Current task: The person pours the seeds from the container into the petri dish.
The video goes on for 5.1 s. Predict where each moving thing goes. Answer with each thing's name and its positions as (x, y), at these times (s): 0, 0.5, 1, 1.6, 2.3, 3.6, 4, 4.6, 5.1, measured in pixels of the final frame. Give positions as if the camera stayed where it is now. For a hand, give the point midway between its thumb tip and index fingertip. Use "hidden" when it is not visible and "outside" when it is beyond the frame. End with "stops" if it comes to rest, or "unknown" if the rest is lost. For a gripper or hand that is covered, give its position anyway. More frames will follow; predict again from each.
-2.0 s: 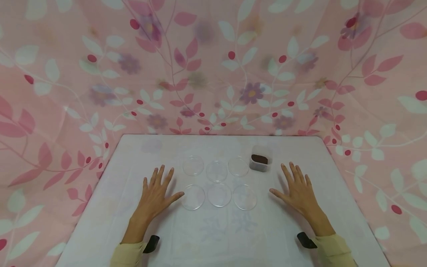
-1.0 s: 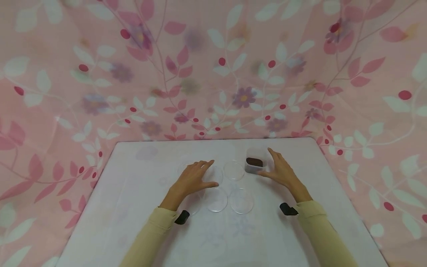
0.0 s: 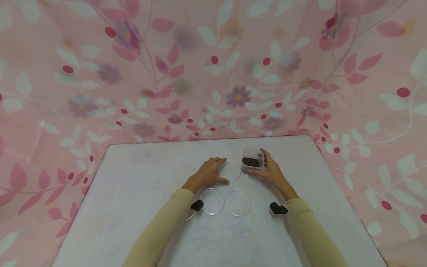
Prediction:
small clear plastic seed container: (252, 161) (252, 161) (252, 160) (256, 158) (256, 156) (245, 160) (241, 160) (238, 161) (237, 162)
right hand: (254, 160) (254, 160) (253, 161) (258, 158) (256, 156) (245, 161) (243, 161) (241, 161) (239, 163)

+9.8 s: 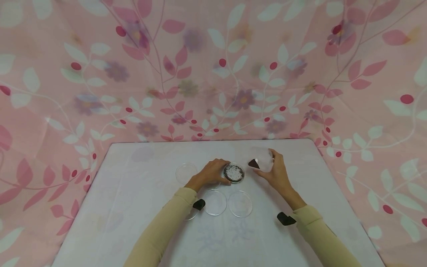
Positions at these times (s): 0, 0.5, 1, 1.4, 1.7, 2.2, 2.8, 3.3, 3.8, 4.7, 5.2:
small clear plastic seed container: (261, 160) (266, 162) (268, 168) (268, 169) (268, 168) (268, 169) stops
right hand: (261, 161) (267, 163) (270, 167) (272, 168) (271, 169) (271, 170) (272, 169) (266, 168) (245, 186) (234, 205) (234, 205)

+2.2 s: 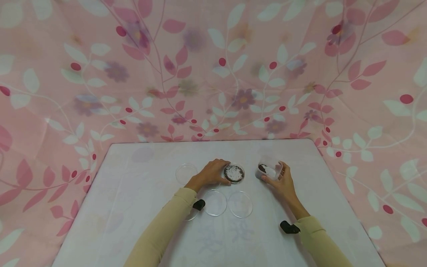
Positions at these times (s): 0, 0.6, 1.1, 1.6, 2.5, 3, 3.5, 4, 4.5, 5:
clear petri dish lid: (240, 204) (240, 204) (240, 204) (240, 204) (240, 204) (240, 204) (241, 199) (243, 192) (247, 176) (249, 167)
right hand: (271, 170) (272, 169) (266, 168) (245, 186) (235, 205) (234, 205) (236, 200) (238, 192) (242, 176) (245, 168)

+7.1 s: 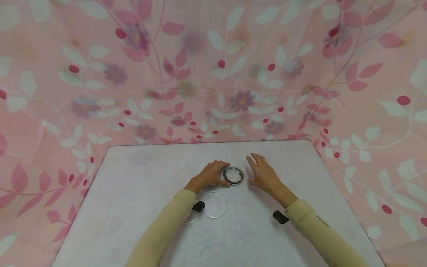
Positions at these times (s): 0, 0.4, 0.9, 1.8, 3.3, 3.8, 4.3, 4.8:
clear petri dish lid: (250, 169) (248, 171) (246, 170) (242, 169) (237, 171) stops
right hand: (247, 169) (246, 171) (244, 171) (239, 168) (233, 170) (232, 172) (230, 172) (227, 176)

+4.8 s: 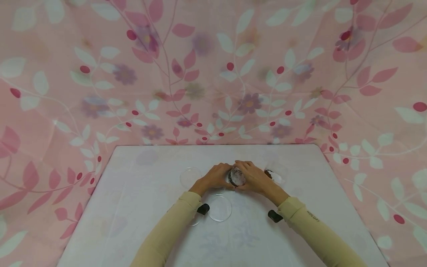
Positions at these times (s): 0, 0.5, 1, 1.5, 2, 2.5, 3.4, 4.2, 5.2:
left hand: (234, 179) (231, 179) (229, 179) (229, 180) (229, 180) (229, 179) (229, 180) (209, 184) (209, 183)
right hand: (233, 178) (232, 178) (231, 179) (231, 180) (231, 181) (231, 181) (233, 182) (233, 182) (263, 164)

